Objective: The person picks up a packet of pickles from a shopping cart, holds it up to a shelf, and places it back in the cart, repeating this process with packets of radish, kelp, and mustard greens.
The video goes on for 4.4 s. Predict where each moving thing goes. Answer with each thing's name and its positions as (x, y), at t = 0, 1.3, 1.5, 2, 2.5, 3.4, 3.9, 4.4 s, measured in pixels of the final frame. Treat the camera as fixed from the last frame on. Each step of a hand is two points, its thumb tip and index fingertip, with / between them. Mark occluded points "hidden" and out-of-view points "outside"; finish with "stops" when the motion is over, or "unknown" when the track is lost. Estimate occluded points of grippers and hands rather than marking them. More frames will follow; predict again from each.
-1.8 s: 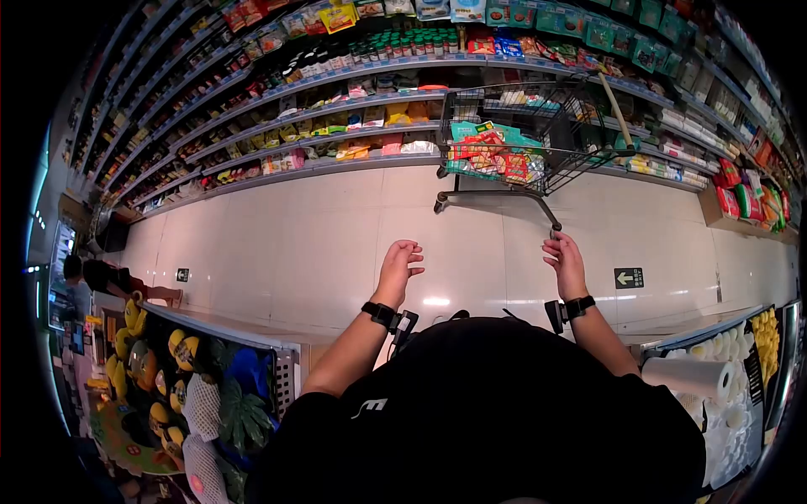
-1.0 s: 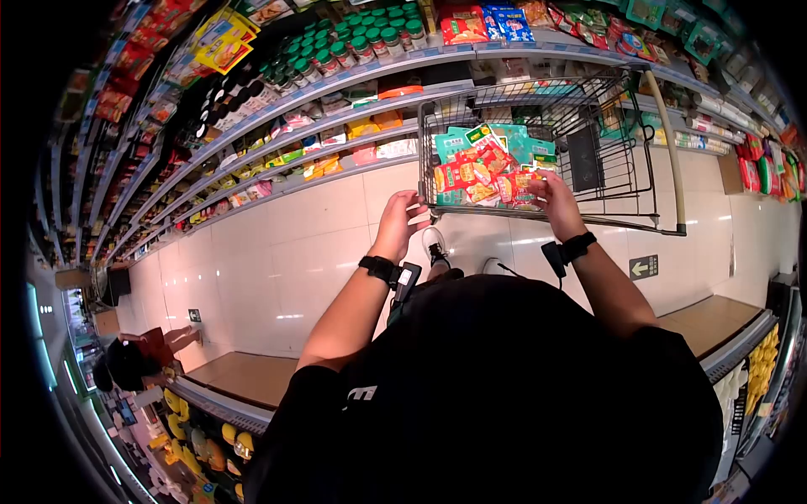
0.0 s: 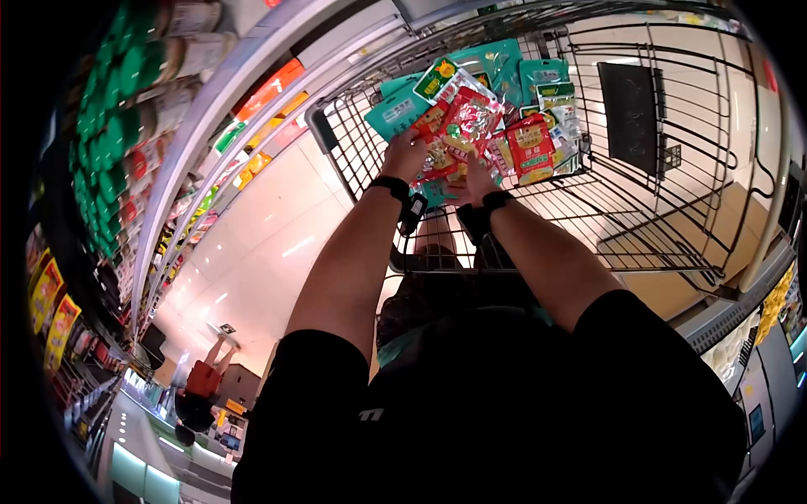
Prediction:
red pickle packet with green label: (439, 156) (386, 249) (288, 343) (230, 427) (188, 449) (92, 407) (84, 410) (89, 424)
left hand: (419, 135)/(417, 130) (338, 289)/(330, 257) (252, 371)/(243, 348) (225, 445)/(217, 436) (188, 462)/(181, 456) (90, 411)/(86, 405) (80, 407)/(77, 402) (88, 426)/(85, 429)
right hand: (470, 145)/(458, 162) (416, 242)/(407, 222) (286, 372)/(271, 353) (215, 443)/(214, 433) (178, 460)/(177, 453) (86, 420)/(83, 413) unknown

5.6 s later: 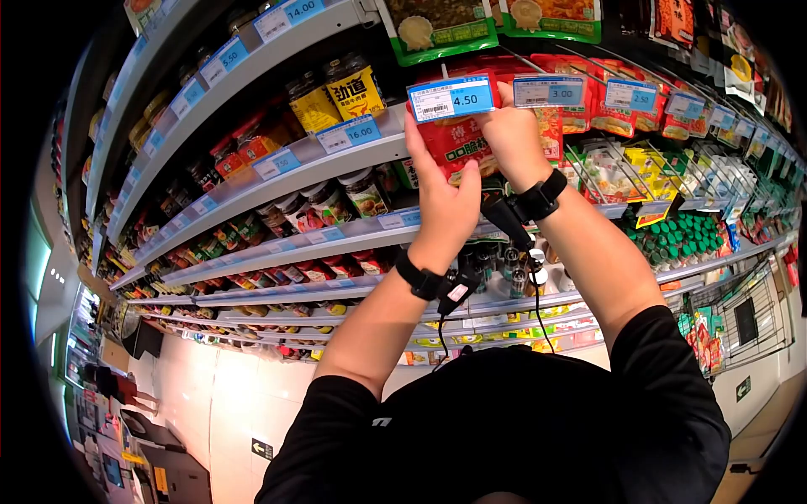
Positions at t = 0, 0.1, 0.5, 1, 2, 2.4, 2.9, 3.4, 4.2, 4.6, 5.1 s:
left hand: (472, 159)/(411, 111) (475, 179)/(418, 125) (446, 208)/(427, 170) (439, 224)/(436, 198) (637, 376)/(640, 373) (699, 397)/(700, 395) (709, 341)/(709, 340) (718, 346)/(720, 345) (722, 416)/(724, 412) (749, 400)/(749, 395) (769, 379)/(769, 374)
right hand: (468, 98)/(475, 90) (468, 92)/(472, 83) (466, 103)/(473, 96) (466, 91)/(479, 92) (715, 425)/(715, 420) (732, 459)/(731, 455) (768, 407)/(768, 402) (787, 354)/(786, 351) (792, 339)/(792, 335) (788, 318)/(794, 312) (786, 327)/(786, 324)

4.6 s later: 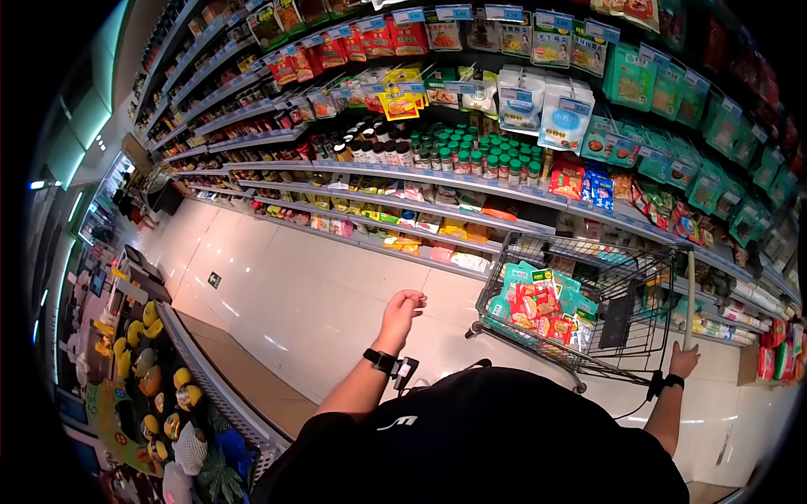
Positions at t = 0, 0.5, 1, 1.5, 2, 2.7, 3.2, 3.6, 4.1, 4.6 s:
left hand: (413, 296)/(421, 293) (479, 312)/(487, 309) (515, 315)/(521, 313) (464, 350)/(472, 344) (338, 389)/(343, 382) (244, 355)/(248, 350) (224, 295)/(229, 292) (205, 265)/(209, 264) (223, 238)/(228, 240) (234, 211)/(239, 213)
right hand: (679, 342)/(698, 343) (676, 357)/(678, 355) (664, 361)/(667, 358) (625, 354)/(628, 350) (559, 347)/(564, 349) (449, 325)/(454, 329) (392, 298)/(397, 301) (368, 289)/(375, 295) (343, 277)/(347, 287) (344, 276)/(357, 281)

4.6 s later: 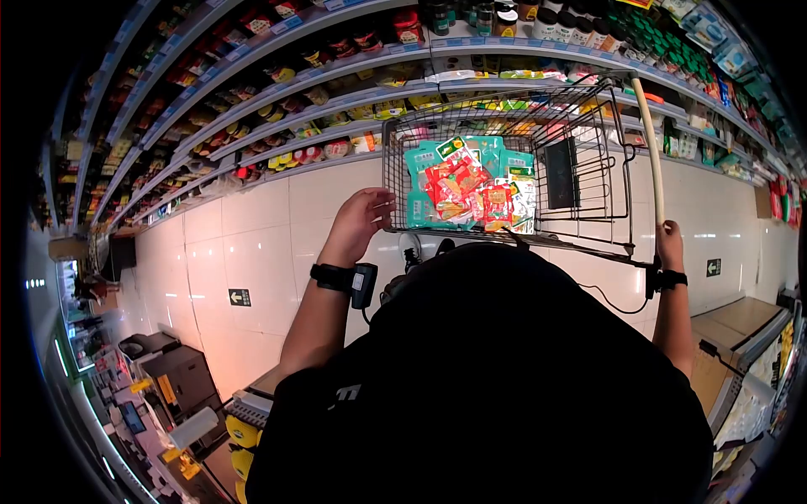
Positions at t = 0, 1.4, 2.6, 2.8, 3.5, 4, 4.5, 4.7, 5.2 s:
red pickle packet with green label: (497, 204) (494, 191) (470, 119) (441, 86) outside hidden hidden hidden hidden
left hand: (373, 190)/(386, 188) (482, 165)/(484, 182) (461, 113)/(455, 91) (426, 88)/(421, 54) outside unknown
right hand: (658, 220)/(665, 220) (510, 168)/(505, 179) (481, 111)/(491, 108) (455, 81)/(467, 74) outside unknown

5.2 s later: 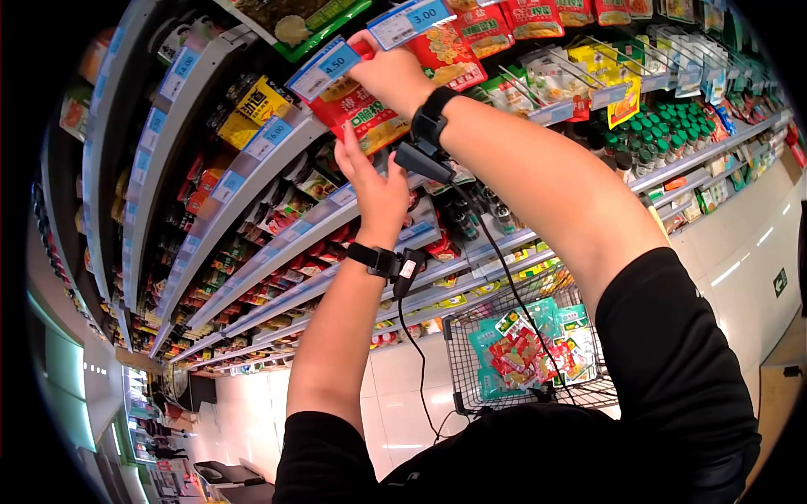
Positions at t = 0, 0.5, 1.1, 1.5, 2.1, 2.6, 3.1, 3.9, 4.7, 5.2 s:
red mustard greens packet with gold pattern: (523, 350) (523, 350) (523, 350) (523, 350) (525, 345) (514, 320) (447, 330) (454, 136) (429, 67) (438, 70)
left hand: (397, 151)/(346, 121) (399, 183)/(378, 155) (495, 324)/(503, 325) (503, 326)/(509, 331) (514, 333)/(516, 341) (503, 326)/(506, 308) (456, 342)/(430, 295) (459, 152)/(409, 119) (379, 341)/(374, 332) (376, 391)/(373, 383)
right hand: (340, 60)/(349, 52) (382, 65)/(398, 40) (560, 283)/(551, 283) (556, 332)/(549, 342) (546, 327)/(532, 333) (540, 313)/(533, 305) (479, 349)/(485, 301) (447, 68)/(448, 63) (428, 29)/(420, 19) (436, 28)/(427, 13)

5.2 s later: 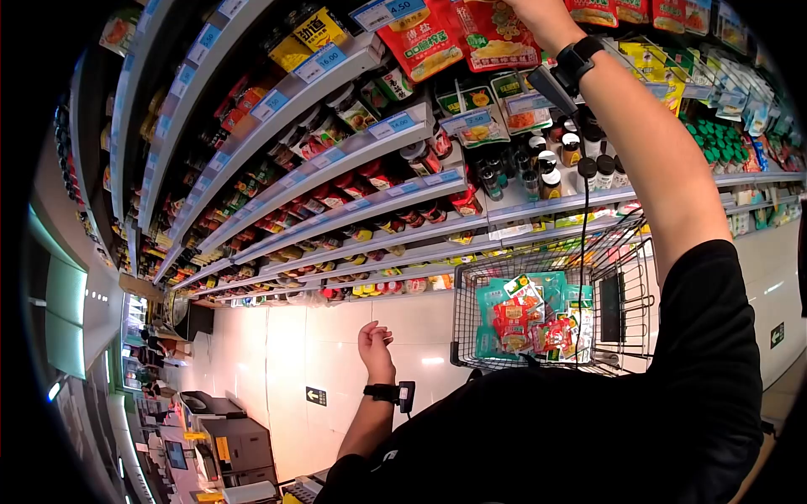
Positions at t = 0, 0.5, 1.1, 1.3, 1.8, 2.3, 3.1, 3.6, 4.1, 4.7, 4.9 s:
wire shopping cart: (565, 309) (565, 309) (565, 309) (557, 318) (533, 366) (567, 339) (606, 336) (628, 330) (634, 324) (642, 316) (638, 314)
left hand: (378, 328)/(376, 320) (381, 342)/(381, 335) (376, 349)/(378, 342) (373, 352)/(375, 346) (382, 366)/(386, 361) (413, 381)/(417, 375) (497, 382)/(498, 373) (503, 372)/(506, 366) unknown
right hand: outside outside (651, 152)/(657, 145) (700, 288)/(698, 283) (738, 424)/(736, 417) (692, 363)/(701, 363) (711, 359)/(715, 347) (730, 348)/(733, 337) unknown

